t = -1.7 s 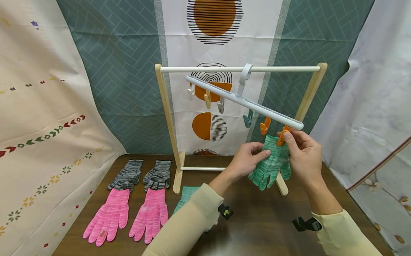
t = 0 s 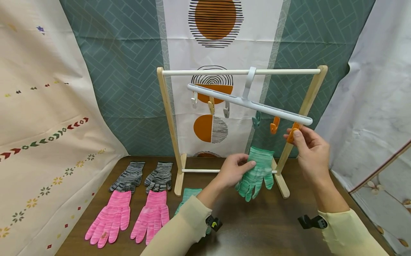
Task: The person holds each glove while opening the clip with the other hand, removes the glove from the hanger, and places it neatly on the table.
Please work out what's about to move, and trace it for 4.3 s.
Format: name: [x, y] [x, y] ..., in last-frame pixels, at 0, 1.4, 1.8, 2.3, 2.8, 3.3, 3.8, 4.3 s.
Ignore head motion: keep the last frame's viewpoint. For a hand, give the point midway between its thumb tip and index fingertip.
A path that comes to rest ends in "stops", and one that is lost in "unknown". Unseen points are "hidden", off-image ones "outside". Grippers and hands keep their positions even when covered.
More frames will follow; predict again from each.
green knit glove: [257, 172] [242, 182] [238, 186] [232, 192] [231, 200] [229, 206] [229, 208] [228, 209]
left hand: [254, 163] [238, 170] [232, 174] [227, 181] [223, 189] [219, 193] [220, 195] unknown
right hand: [292, 128] [296, 126] [293, 132] [290, 143] [288, 153] [284, 160] [285, 163] unknown

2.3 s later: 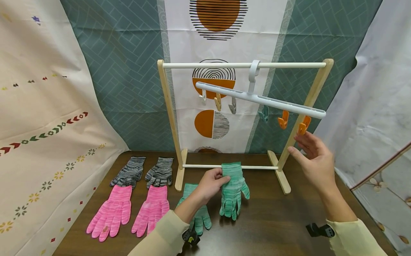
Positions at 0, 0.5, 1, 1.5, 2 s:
green knit glove: [233, 189] [231, 197] [230, 203] [229, 205] [229, 206]
left hand: [228, 178] [224, 186] [220, 190] [221, 191] unknown
right hand: [293, 140] [291, 151] [287, 158] [287, 161] unknown

